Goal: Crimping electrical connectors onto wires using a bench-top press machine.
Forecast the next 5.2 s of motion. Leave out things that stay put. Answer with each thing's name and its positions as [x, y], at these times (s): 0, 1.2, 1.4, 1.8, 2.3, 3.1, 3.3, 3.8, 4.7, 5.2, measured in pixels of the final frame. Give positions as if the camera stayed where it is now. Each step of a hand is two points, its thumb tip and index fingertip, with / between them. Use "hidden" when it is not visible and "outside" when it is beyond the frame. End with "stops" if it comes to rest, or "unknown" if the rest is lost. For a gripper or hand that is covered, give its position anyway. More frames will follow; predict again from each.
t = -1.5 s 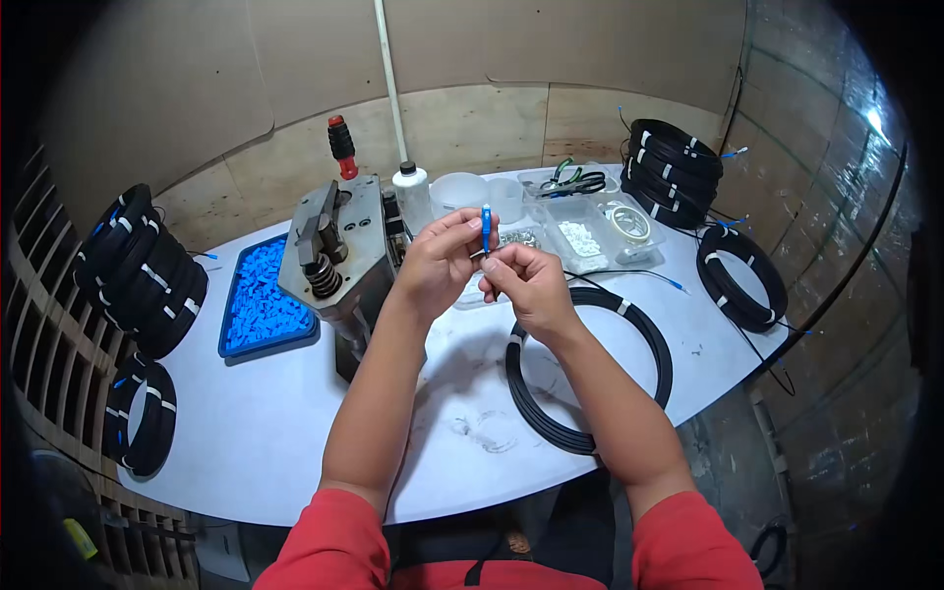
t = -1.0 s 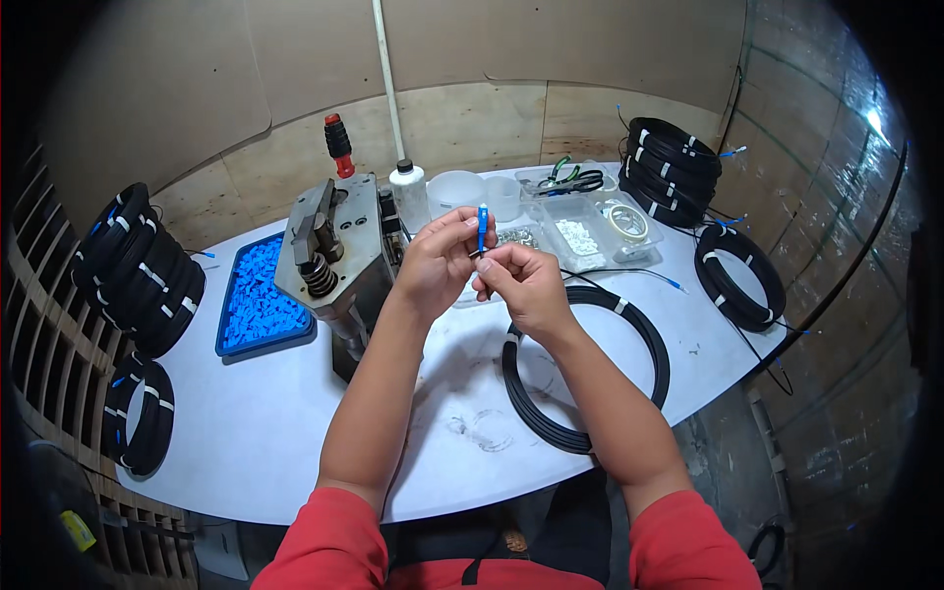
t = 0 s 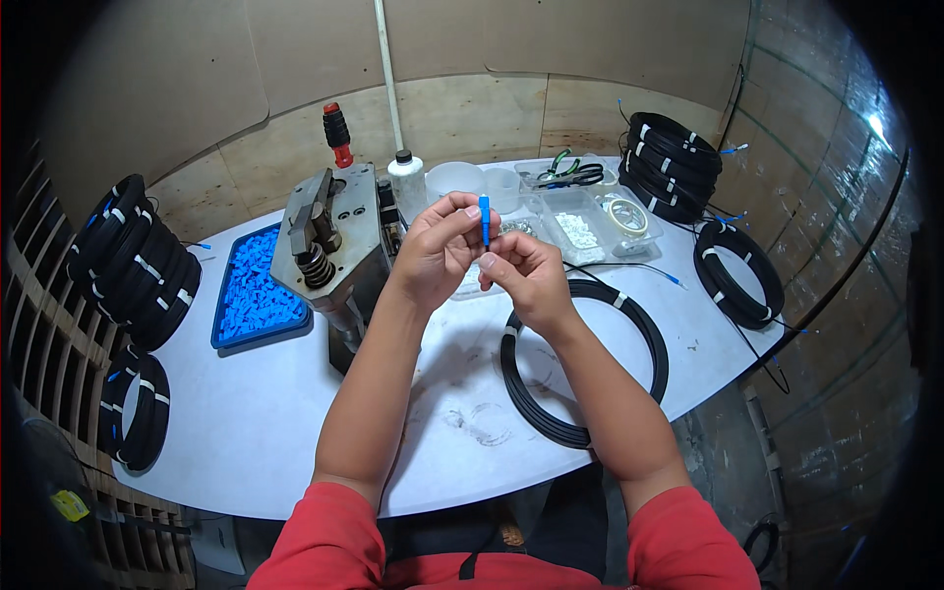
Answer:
left hand: [470, 212]/[481, 205] [474, 211]/[474, 199] [469, 209]/[471, 196] [472, 209]/[476, 198] [476, 210]/[478, 198] [502, 226]/[505, 210] [486, 211]/[494, 198] [474, 209]/[494, 206] stops
right hand: [482, 259]/[481, 261] [491, 244]/[479, 246] [489, 245]/[478, 249] [489, 244]/[478, 249] [487, 245]/[479, 249] [495, 245]/[484, 245] [499, 247]/[490, 245] [491, 246]/[484, 252] stops

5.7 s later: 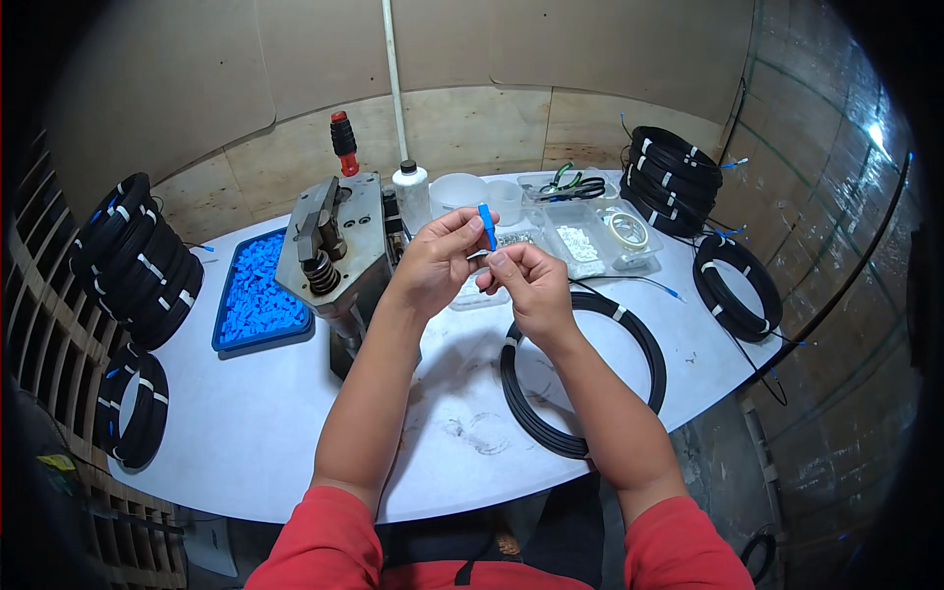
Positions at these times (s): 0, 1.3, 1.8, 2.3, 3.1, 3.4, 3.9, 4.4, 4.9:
blue connector on black cable end: [487, 224] [490, 223] [489, 224] [488, 223] [490, 222] [490, 223] [490, 223] [490, 222] [513, 228]
left hand: [472, 218]/[492, 216] [475, 219]/[495, 217] [474, 219]/[494, 219] [473, 217]/[492, 216] [475, 219]/[492, 215] [477, 219]/[494, 217] [476, 220]/[494, 217] [478, 220]/[495, 218] [502, 232]/[510, 222]

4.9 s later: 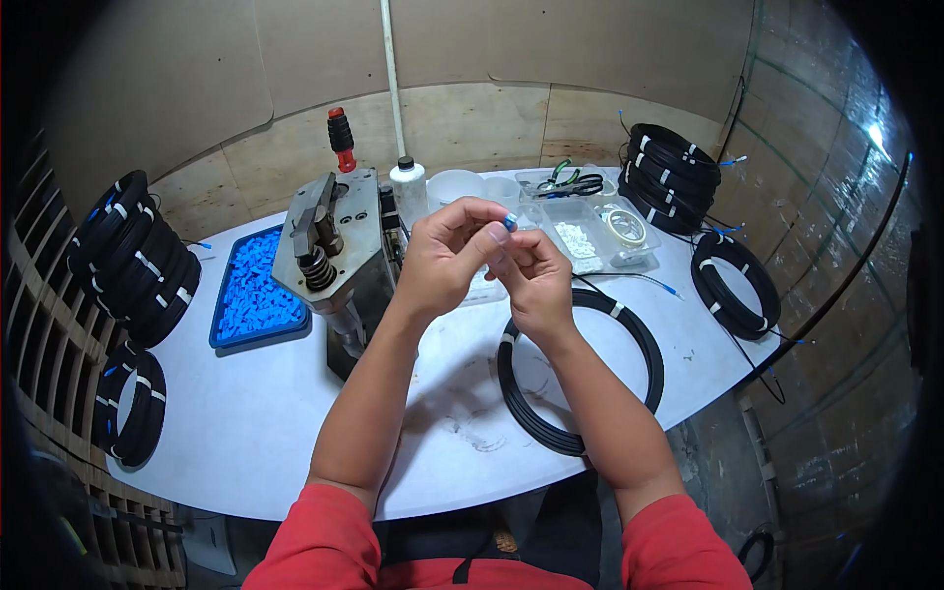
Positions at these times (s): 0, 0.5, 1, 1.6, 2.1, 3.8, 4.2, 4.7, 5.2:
blue connector on black cable end: [509, 224] [502, 212] [494, 216] stops
left hand: [498, 228]/[506, 218] [498, 221]/[496, 204] [485, 221]/[490, 210] [469, 216]/[476, 204] [470, 221]/[472, 207] [469, 221]/[475, 208] [477, 219]/[474, 207] stops
right hand: [490, 256]/[496, 245] [481, 263]/[483, 257] [480, 264]/[482, 261] [489, 259]/[480, 255] stops

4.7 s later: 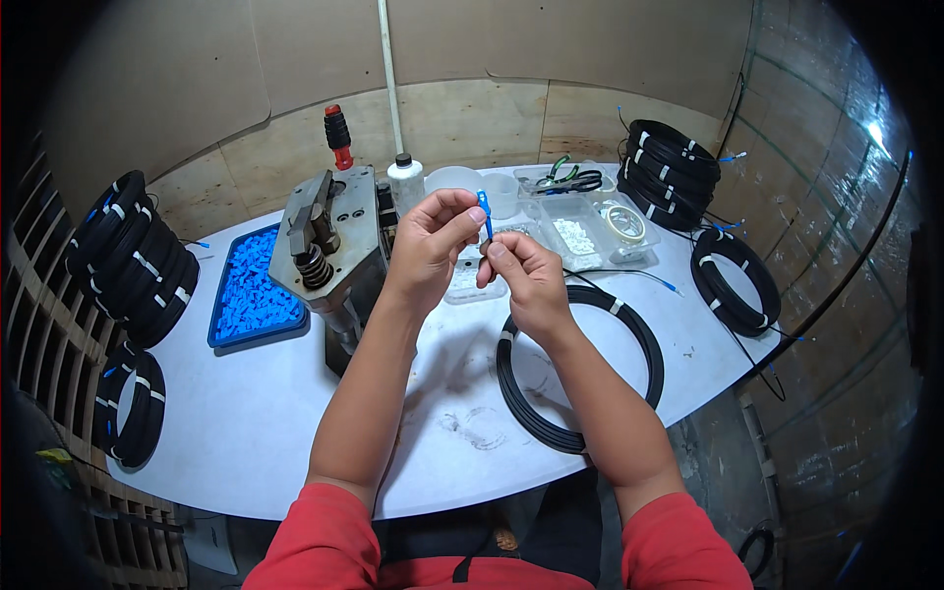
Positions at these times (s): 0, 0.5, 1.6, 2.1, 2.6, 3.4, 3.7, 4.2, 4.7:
left hand: [473, 213]/[470, 201] [475, 215]/[473, 202] [472, 216]/[474, 202] [472, 215]/[472, 202] [471, 220]/[473, 205] [476, 274]/[478, 269] [476, 272]/[472, 266] [465, 274]/[457, 265] [470, 274]/[463, 266]

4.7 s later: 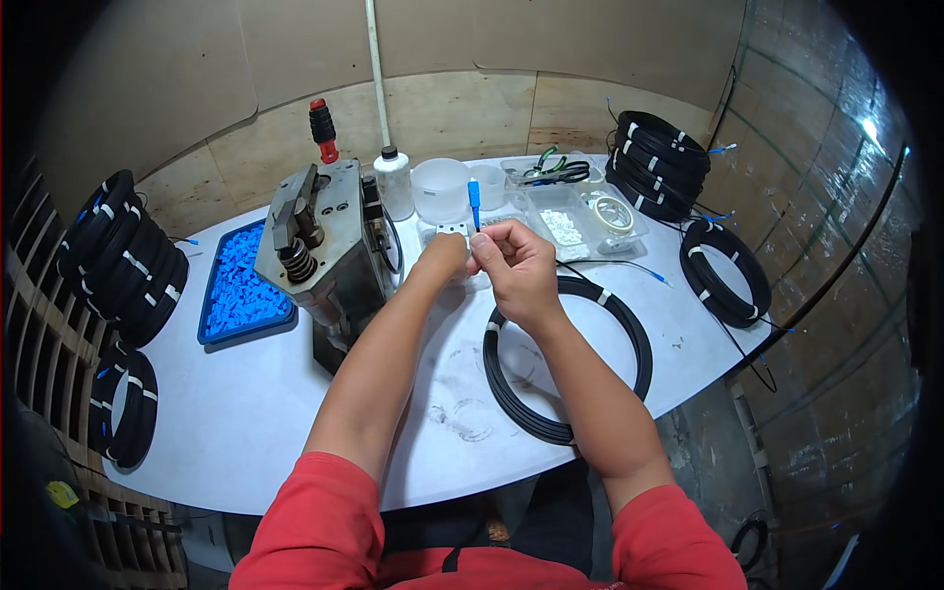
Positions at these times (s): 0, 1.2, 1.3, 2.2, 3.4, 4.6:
left hand: [467, 267]/[460, 259] [448, 182]/[459, 167] [448, 182]/[459, 168] [460, 191]/[469, 177] [472, 200]/[478, 180] [469, 202]/[473, 179]
right hand: [476, 239]/[473, 242] [477, 250]/[476, 252] [479, 252]/[478, 253] [481, 250]/[484, 261] [486, 244]/[487, 259] [482, 243]/[483, 254]

